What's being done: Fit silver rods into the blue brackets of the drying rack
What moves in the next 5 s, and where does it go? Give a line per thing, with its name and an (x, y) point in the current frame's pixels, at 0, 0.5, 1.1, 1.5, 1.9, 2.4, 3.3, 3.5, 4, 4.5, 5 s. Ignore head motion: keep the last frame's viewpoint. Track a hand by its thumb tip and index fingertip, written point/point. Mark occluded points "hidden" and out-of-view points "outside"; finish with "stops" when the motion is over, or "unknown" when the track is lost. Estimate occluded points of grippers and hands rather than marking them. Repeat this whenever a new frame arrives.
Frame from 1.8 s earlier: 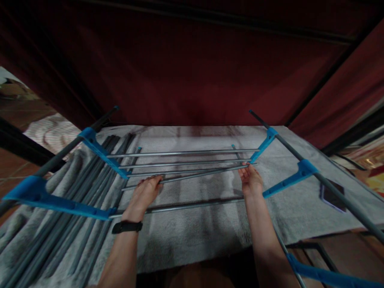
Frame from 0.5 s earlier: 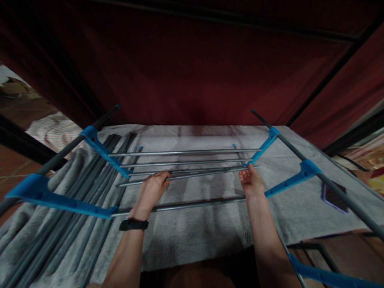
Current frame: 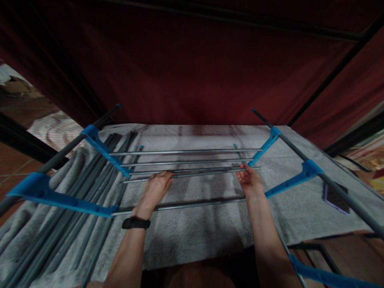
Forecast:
silver metal rod: (194, 174) (197, 175) (201, 173) (202, 173) (203, 173) (204, 174) (203, 175) (201, 175) (198, 176) (196, 175) (195, 175)
left hand: (171, 180)/(174, 177) (175, 181)/(178, 176) (163, 178)/(164, 176) (151, 175)/(151, 172) (147, 175)/(147, 173) (145, 175)/(141, 169) (137, 175)/(137, 172) (138, 176)/(138, 173) (142, 175)/(140, 173) (151, 174)/(150, 173) (159, 174)/(158, 173)

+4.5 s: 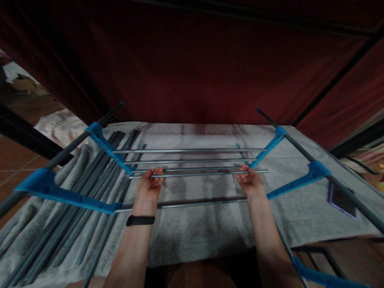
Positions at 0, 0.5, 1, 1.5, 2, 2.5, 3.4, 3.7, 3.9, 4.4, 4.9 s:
silver metal rod: (199, 174) (197, 174) (196, 174) (184, 173) (181, 172) (178, 169) (175, 161) (148, 147) (147, 138) (157, 148) (159, 150)
left hand: (153, 172)/(152, 171) (161, 172)/(160, 171) (169, 172)/(168, 171) (156, 167)/(158, 168) (160, 163)/(163, 166) (178, 163)/(176, 167) (185, 162)/(185, 164) (176, 160)/(179, 162) (176, 161)/(176, 160) (171, 165)/(173, 162) (170, 165)/(178, 167)
right hand: (246, 170)/(248, 167) (245, 170)/(247, 168) (244, 170)/(245, 167) (250, 174)/(250, 170) (251, 174)/(253, 172) (250, 174)/(252, 172) (238, 178)/(240, 176) (215, 182)/(214, 181) (197, 192)/(195, 189) (181, 209)/(180, 211) (181, 206)/(180, 208)

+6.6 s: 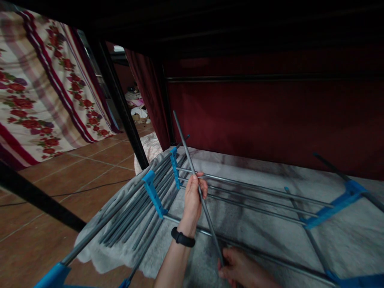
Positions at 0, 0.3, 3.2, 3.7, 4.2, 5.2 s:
silver metal rod: (194, 176) (194, 181) (225, 201) (224, 199) (216, 190) (197, 166)
left hand: (197, 175)/(203, 174) (193, 172)/(199, 171) (185, 170)/(191, 179) (191, 170)/(195, 180) (206, 174)/(209, 182) (232, 189)/(230, 194)

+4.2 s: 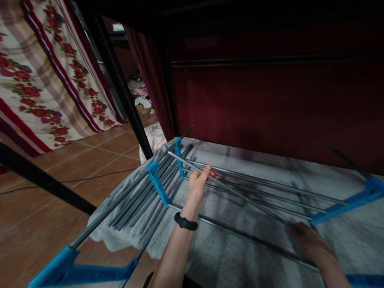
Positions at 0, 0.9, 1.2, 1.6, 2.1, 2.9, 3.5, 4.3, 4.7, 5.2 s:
silver metal rod: (220, 182) (201, 157) (200, 148) (217, 136) (253, 128) (284, 184) (280, 204) (251, 204) (246, 202) (243, 202)
left hand: (210, 166)/(214, 174) (237, 182)/(235, 187) (237, 182)/(234, 185) (238, 184)/(236, 185) (233, 182)/(233, 186) (230, 202)/(220, 197) (221, 207)/(216, 203) (204, 200)/(204, 199) (201, 195)/(203, 195) (196, 194)/(200, 192)
right hand: (292, 228)/(290, 228) (255, 217)/(252, 213) (246, 218)/(242, 214) (239, 219)/(234, 210) (243, 215)/(239, 211) (273, 207)/(271, 202) (288, 207)/(288, 198) (301, 214)/(302, 215) (299, 211)/(300, 214) (306, 216)/(306, 214)

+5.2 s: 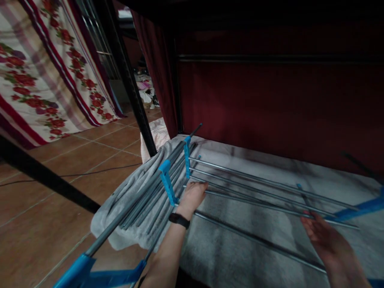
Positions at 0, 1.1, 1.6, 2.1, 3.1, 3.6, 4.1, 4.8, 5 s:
silver metal rod: (252, 203) (242, 196) (239, 195) (239, 196) (237, 195) (235, 195) (249, 199) stops
left hand: (204, 193)/(208, 191) (222, 193)/(220, 189) (223, 192)/(220, 190) (224, 193)/(221, 191) (229, 196)/(226, 193) (233, 198)/(232, 195) (224, 194)/(223, 193) (209, 184)/(209, 186) (208, 186)/(209, 187)
right hand: (315, 219)/(316, 217) (320, 213)/(326, 216) (324, 214)/(326, 215) (323, 214)/(326, 217) (324, 216)/(325, 217) (321, 215)/(324, 218) (340, 233)/(344, 230) unknown

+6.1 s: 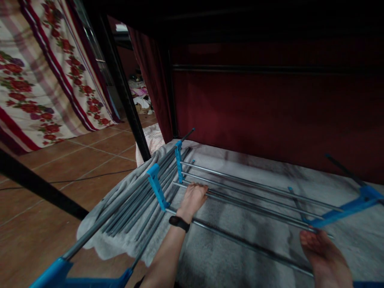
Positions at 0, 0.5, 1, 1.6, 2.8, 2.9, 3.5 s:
silver metal rod: (235, 204) (222, 200) (212, 198) (217, 195) (217, 195) (226, 198) (246, 207)
left hand: (205, 196)/(206, 195) (220, 203)/(217, 201) (229, 208)/(227, 205) (227, 203)/(229, 200) (226, 200)/(227, 198) (224, 200)/(226, 198) (222, 203)/(224, 204)
right hand: (316, 236)/(320, 232) (291, 225)/(292, 222) (278, 220)/(279, 218) (284, 217)/(285, 216) (286, 215)/(287, 216) (291, 218)/(294, 219) (294, 223)/(295, 220)

